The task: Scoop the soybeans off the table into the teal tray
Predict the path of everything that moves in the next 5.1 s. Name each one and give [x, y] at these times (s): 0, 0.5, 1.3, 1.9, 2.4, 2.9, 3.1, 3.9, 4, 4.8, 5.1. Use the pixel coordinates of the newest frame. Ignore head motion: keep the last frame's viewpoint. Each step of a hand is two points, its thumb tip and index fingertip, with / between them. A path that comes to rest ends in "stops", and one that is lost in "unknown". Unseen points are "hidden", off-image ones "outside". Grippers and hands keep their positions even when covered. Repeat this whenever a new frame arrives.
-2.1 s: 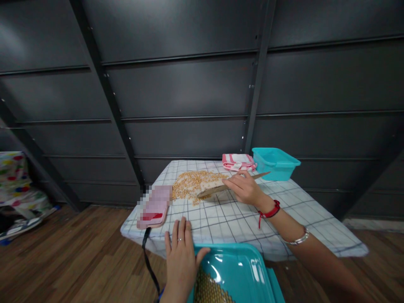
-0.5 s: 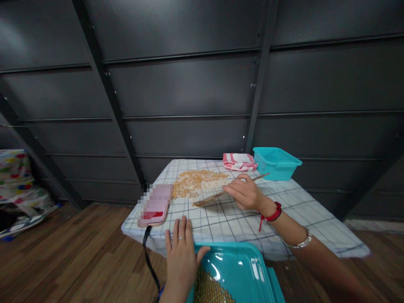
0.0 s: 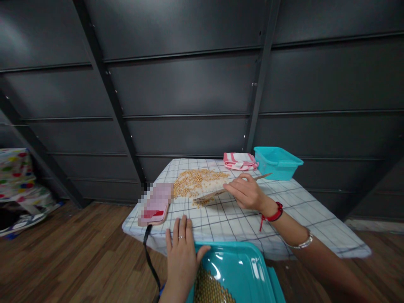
brown cardboard strip: [224, 191] [223, 195] [223, 202] [228, 208] [233, 199] [230, 206] [230, 206] [232, 217] stops
right hand: [235, 191]/[222, 189] [235, 194]/[221, 192] [235, 204]/[220, 202] [242, 211]/[227, 210] [244, 198]/[229, 194] [245, 207]/[230, 203] [244, 207]/[229, 204] [247, 221]/[231, 215] stops

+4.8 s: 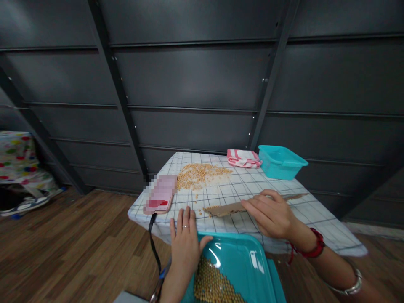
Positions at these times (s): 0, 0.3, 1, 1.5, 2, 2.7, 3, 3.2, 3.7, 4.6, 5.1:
brown cardboard strip: [242, 206] [242, 208] [241, 206] [242, 207] [243, 206] [249, 207] [249, 212] [249, 213] [250, 213] [248, 213] [244, 205]
right hand: [257, 211]/[241, 206] [259, 213]/[243, 207] [257, 210]/[241, 205] [257, 208]/[241, 204] [259, 207]/[243, 203] [267, 211]/[248, 205] [268, 214]/[249, 209] [268, 214]/[250, 210] [270, 216]/[250, 212] [268, 214]/[248, 209] [257, 208]/[241, 203]

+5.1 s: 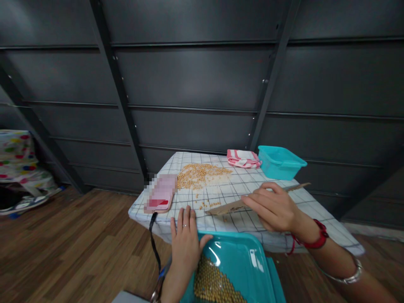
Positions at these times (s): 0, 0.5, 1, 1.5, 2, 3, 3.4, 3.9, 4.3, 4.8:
brown cardboard strip: [244, 203] [247, 203] [252, 208] [254, 224] [250, 202] [241, 200] [241, 208] [244, 208] [244, 208] [246, 214]
right hand: [257, 206]/[241, 201] [260, 202]/[244, 200] [268, 210]/[252, 207] [272, 228]/[253, 222] [264, 204]/[247, 199] [254, 200]/[237, 196] [255, 209]/[238, 204] [259, 210]/[243, 205] [259, 210]/[242, 205] [262, 218]/[245, 212]

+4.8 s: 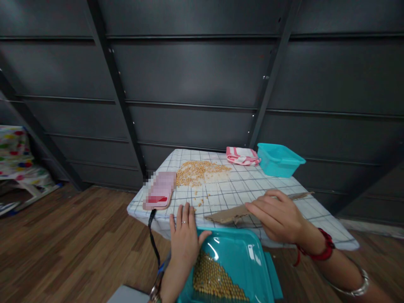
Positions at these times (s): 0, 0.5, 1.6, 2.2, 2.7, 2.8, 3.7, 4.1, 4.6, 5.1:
brown cardboard strip: [246, 210] [255, 224] [245, 190] [230, 200] [227, 195] [227, 191] [221, 189] [220, 189] [220, 189] [221, 194]
right hand: [262, 214]/[245, 209] [277, 229]/[255, 222] [256, 192]/[241, 186] [238, 198]/[224, 192] [232, 192]/[220, 185] [231, 187]/[220, 180] [228, 187]/[216, 184] [227, 187]/[215, 185] [227, 187]/[215, 184] [229, 192]/[216, 190]

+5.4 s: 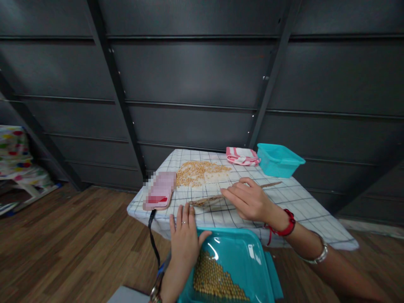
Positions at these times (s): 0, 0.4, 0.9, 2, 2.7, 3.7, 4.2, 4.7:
brown cardboard strip: [224, 197] [238, 192] [251, 194] [235, 173] [228, 194] [241, 201] stops
right hand: [235, 197]/[221, 193] [249, 194]/[232, 188] [260, 195]/[245, 190] [244, 170]/[233, 165] [238, 192]/[225, 189] [254, 202]/[239, 197] [256, 205]/[240, 201] [254, 203]/[238, 198]

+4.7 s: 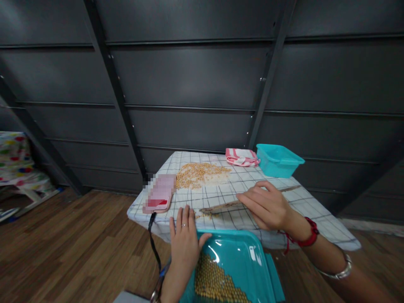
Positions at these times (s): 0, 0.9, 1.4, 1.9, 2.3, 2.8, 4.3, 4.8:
brown cardboard strip: [239, 204] [243, 212] [245, 212] [246, 212] [247, 212] [244, 210] [250, 205] [260, 220]
right hand: [252, 204]/[236, 200] [260, 216]/[243, 211] [261, 215]/[244, 210] [262, 215]/[246, 210] [262, 212]/[246, 208] [259, 213]/[243, 209] [262, 205]/[245, 200] [276, 221]/[257, 217]

